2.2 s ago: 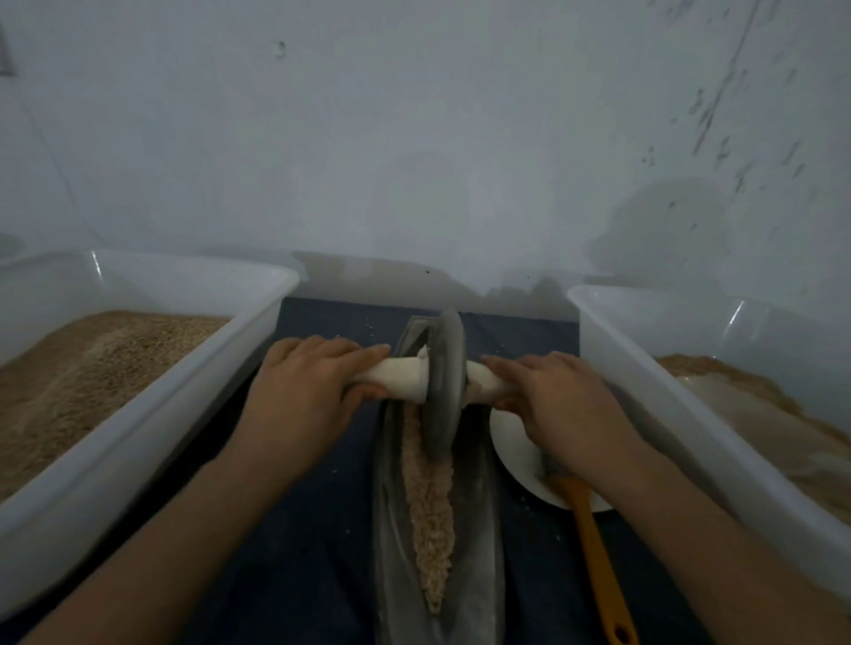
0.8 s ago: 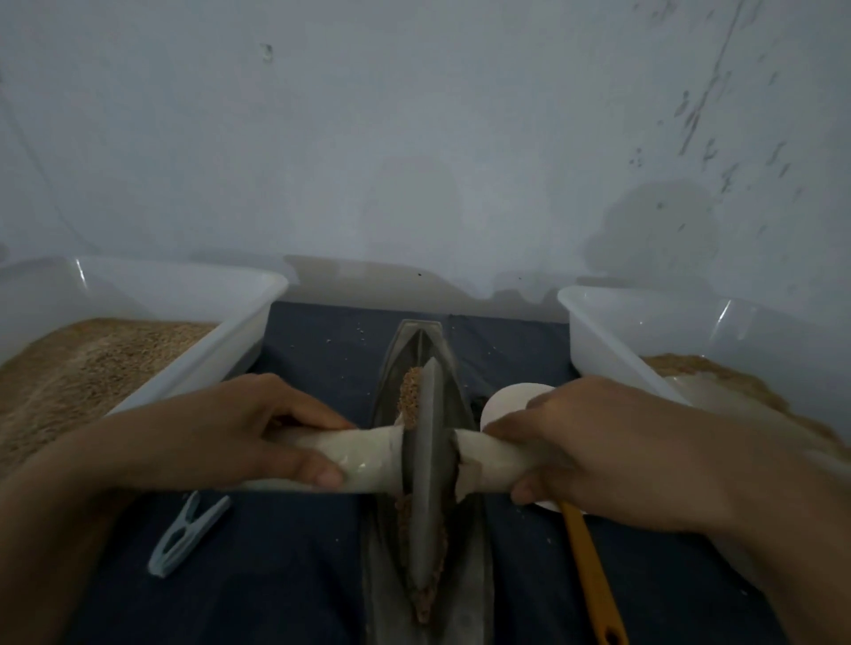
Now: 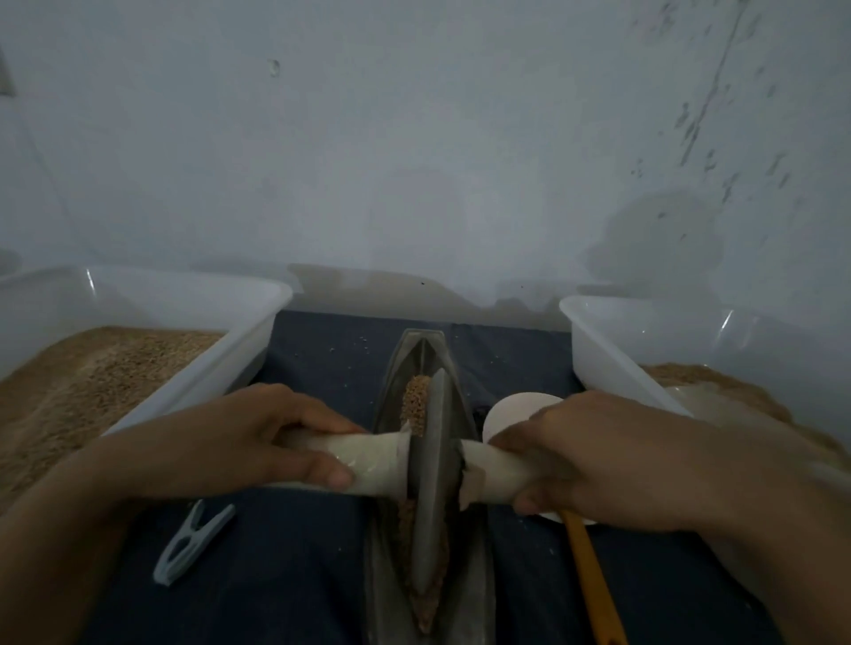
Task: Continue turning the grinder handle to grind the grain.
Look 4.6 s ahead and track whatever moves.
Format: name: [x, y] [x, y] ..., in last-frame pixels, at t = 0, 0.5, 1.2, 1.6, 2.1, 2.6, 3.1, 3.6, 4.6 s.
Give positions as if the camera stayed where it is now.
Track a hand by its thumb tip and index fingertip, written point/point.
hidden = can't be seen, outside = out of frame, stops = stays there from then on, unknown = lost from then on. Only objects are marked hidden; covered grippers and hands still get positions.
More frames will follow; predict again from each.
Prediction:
metal grinding wheel with white handles: [433, 469] [429, 395] [436, 408] [437, 444] [431, 390] [442, 471] [430, 393] [437, 450] [431, 410]
left hand: [360, 476]/[390, 446] [370, 405]/[376, 357] [376, 409]/[386, 364] [366, 461]/[393, 415] [372, 400]/[374, 354] [361, 481]/[398, 439] [365, 412]/[369, 361] [370, 445]/[387, 433] [371, 418]/[377, 376]
right hand: [491, 488]/[455, 429] [492, 400]/[460, 354] [486, 403]/[459, 365] [483, 455]/[455, 413] [502, 398]/[466, 344] [504, 496]/[468, 440] [484, 400]/[465, 351] [494, 461]/[459, 420] [487, 408]/[458, 369]

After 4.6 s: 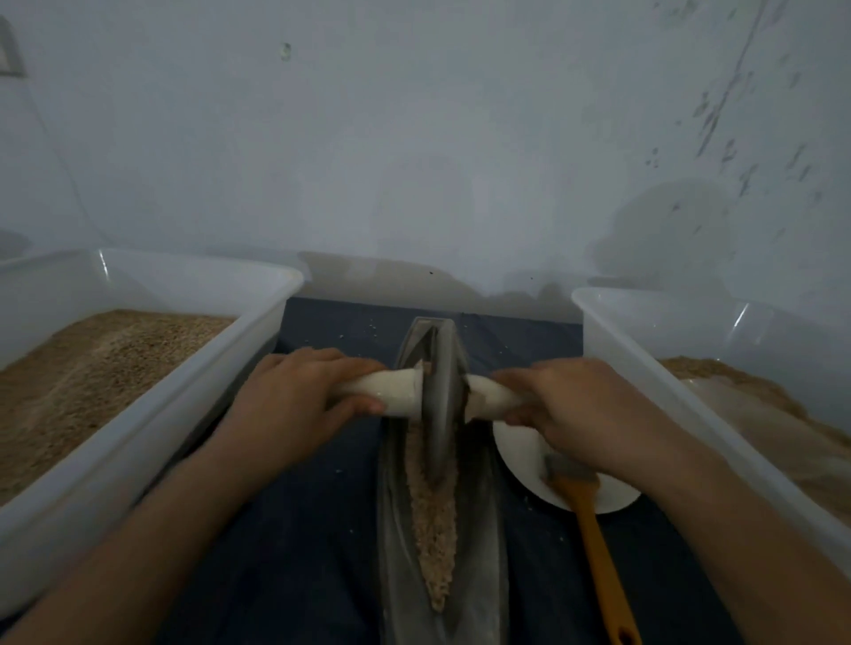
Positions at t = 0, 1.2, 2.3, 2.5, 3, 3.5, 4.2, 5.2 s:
metal grinding wheel with white handles: [443, 398] [444, 402] [453, 456] [449, 419] [454, 433] [441, 375] [441, 395] [450, 379]
left hand: [382, 403]/[389, 363] [383, 417]/[395, 372] [374, 463]/[404, 427] [387, 427]/[400, 401] [390, 444]/[404, 402] [381, 383]/[379, 345] [375, 395]/[376, 372] [386, 398]/[380, 357]
right hand: [498, 396]/[470, 357] [497, 402]/[468, 360] [520, 487]/[480, 430] [502, 426]/[475, 390] [509, 453]/[490, 422] [505, 381]/[488, 331] [486, 400]/[477, 374] [486, 387]/[486, 360]

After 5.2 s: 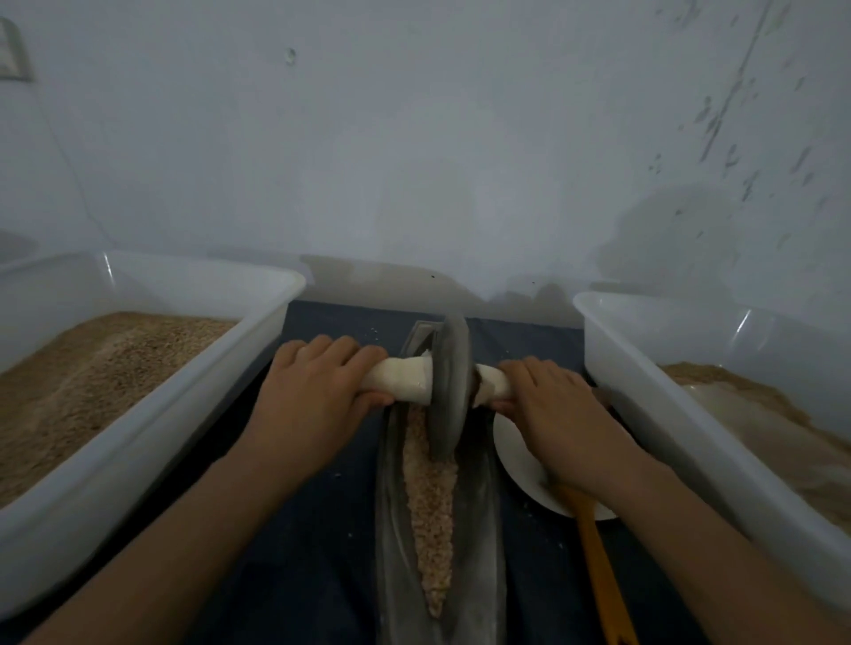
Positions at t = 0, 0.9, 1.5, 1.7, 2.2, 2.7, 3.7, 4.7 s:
metal grinding wheel with white handles: [451, 383] [450, 386] [443, 402] [445, 383] [451, 444] [447, 422] [456, 466] [452, 441]
left hand: [386, 402]/[381, 361] [384, 397]/[391, 346] [383, 413]/[390, 370] [384, 397]/[389, 347] [377, 456]/[402, 426] [384, 439]/[400, 391] [375, 472]/[405, 433] [379, 451]/[404, 420]
right hand: [486, 391]/[487, 365] [485, 398]/[486, 371] [485, 408]/[489, 408] [486, 389]/[483, 359] [495, 460]/[529, 463] [487, 432]/[504, 424] [518, 507]/[539, 484] [501, 458]/[511, 453]

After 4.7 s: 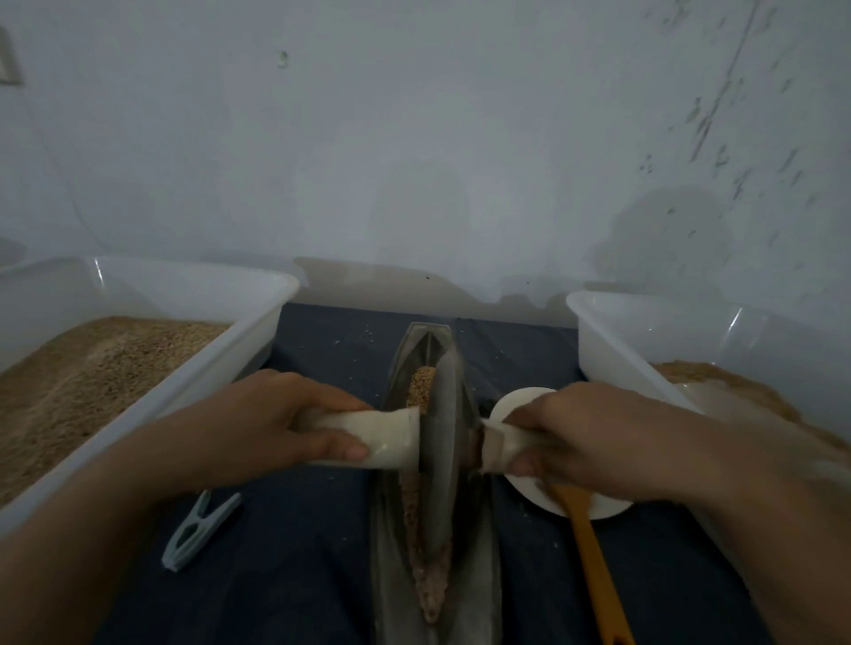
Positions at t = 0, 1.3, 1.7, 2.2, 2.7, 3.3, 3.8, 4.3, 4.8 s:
metal grinding wheel with white handles: [445, 443] [442, 421] [442, 422] [446, 450] [439, 389] [445, 433] [445, 440] [433, 387] [448, 466]
left hand: [372, 454]/[397, 422] [373, 437]/[391, 396] [374, 435]/[392, 401] [370, 456]/[393, 422] [374, 405]/[379, 356] [381, 438]/[401, 410] [368, 453]/[393, 420] [368, 403]/[373, 359] [363, 462]/[387, 438]
right hand: [495, 459]/[505, 453] [486, 433]/[488, 416] [488, 435]/[499, 434] [497, 473]/[502, 454] [486, 393]/[478, 364] [503, 447]/[501, 440] [493, 456]/[508, 444] [492, 391]/[472, 360] [510, 499]/[529, 483]

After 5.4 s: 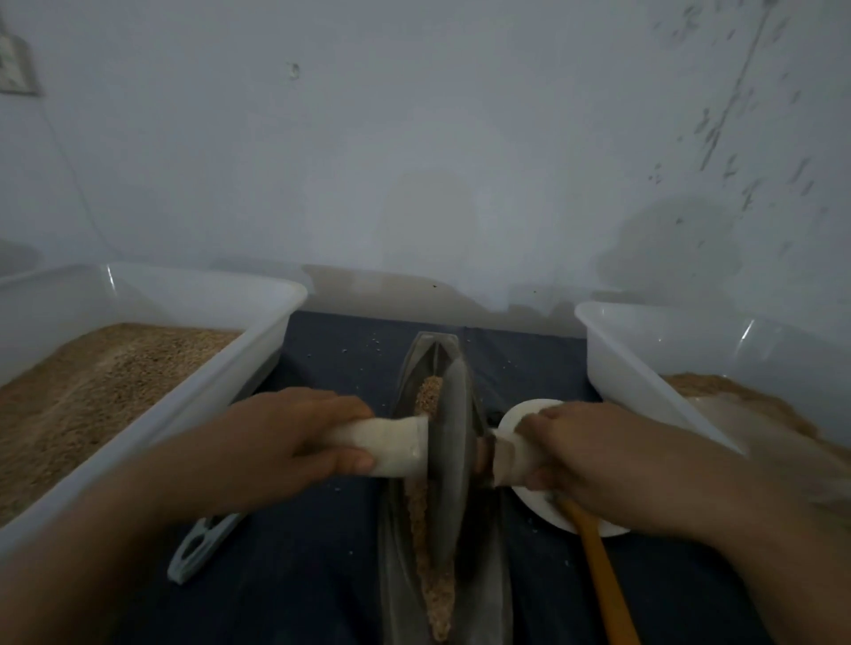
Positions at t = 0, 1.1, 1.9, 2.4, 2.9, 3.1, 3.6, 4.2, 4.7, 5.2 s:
metal grinding wheel with white handles: [452, 452] [458, 456] [443, 456] [450, 428] [442, 400] [438, 403] [439, 430] [452, 470] [447, 408] [453, 438]
left hand: [377, 460]/[384, 441] [388, 464]/[392, 436] [375, 460]/[382, 449] [389, 434]/[392, 395] [384, 411]/[378, 370] [381, 418]/[378, 371] [375, 442]/[378, 427] [379, 481]/[389, 457] [386, 423]/[383, 374] [391, 452]/[401, 413]
right hand: [520, 462]/[525, 465] [513, 479]/[532, 478] [501, 469]/[498, 460] [501, 442]/[492, 419] [497, 403]/[479, 365] [489, 411]/[479, 380] [501, 430]/[485, 412] [520, 500]/[541, 491] [499, 422]/[490, 392] [512, 454]/[514, 448]

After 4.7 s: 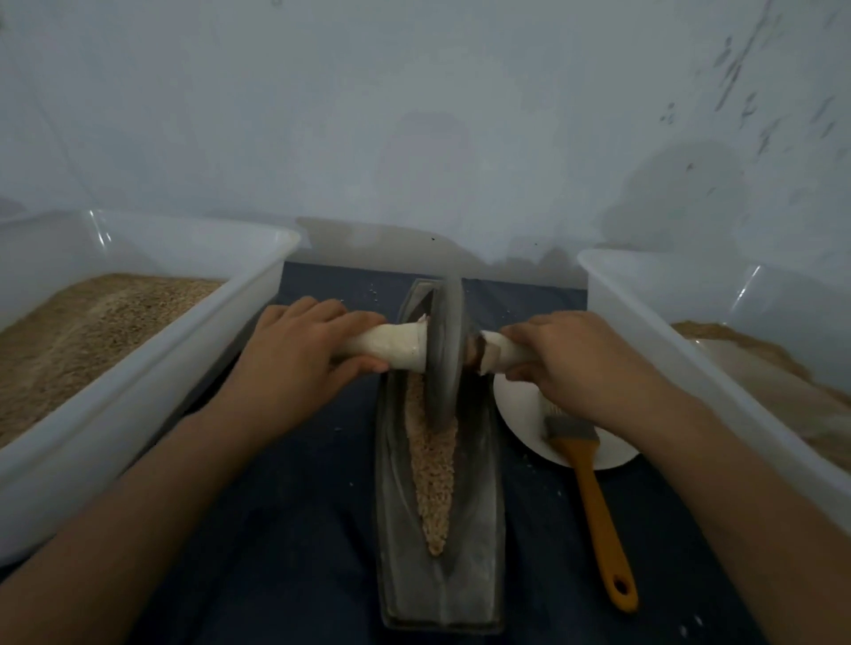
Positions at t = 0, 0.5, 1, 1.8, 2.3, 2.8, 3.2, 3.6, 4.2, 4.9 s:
metal grinding wheel with white handles: [445, 350] [451, 375] [451, 392] [448, 387] [436, 335] [457, 402] [439, 341] [455, 405] [452, 389] [449, 368]
left hand: [385, 363]/[381, 316] [389, 386]/[399, 353] [390, 395]/[401, 372] [378, 402]/[390, 379] [376, 354]/[371, 307] [376, 405]/[400, 375] [374, 360]/[377, 308] [384, 409]/[406, 381] [377, 402]/[399, 373] [378, 378]/[397, 333]
right hand: [498, 363]/[488, 334] [510, 391]/[512, 386] [512, 421]/[526, 401] [509, 409]/[510, 393] [502, 341]/[480, 296] [515, 438]/[531, 426] [496, 344]/[476, 302] [523, 436]/[508, 415] [504, 413]/[506, 395] [495, 379]/[494, 361]

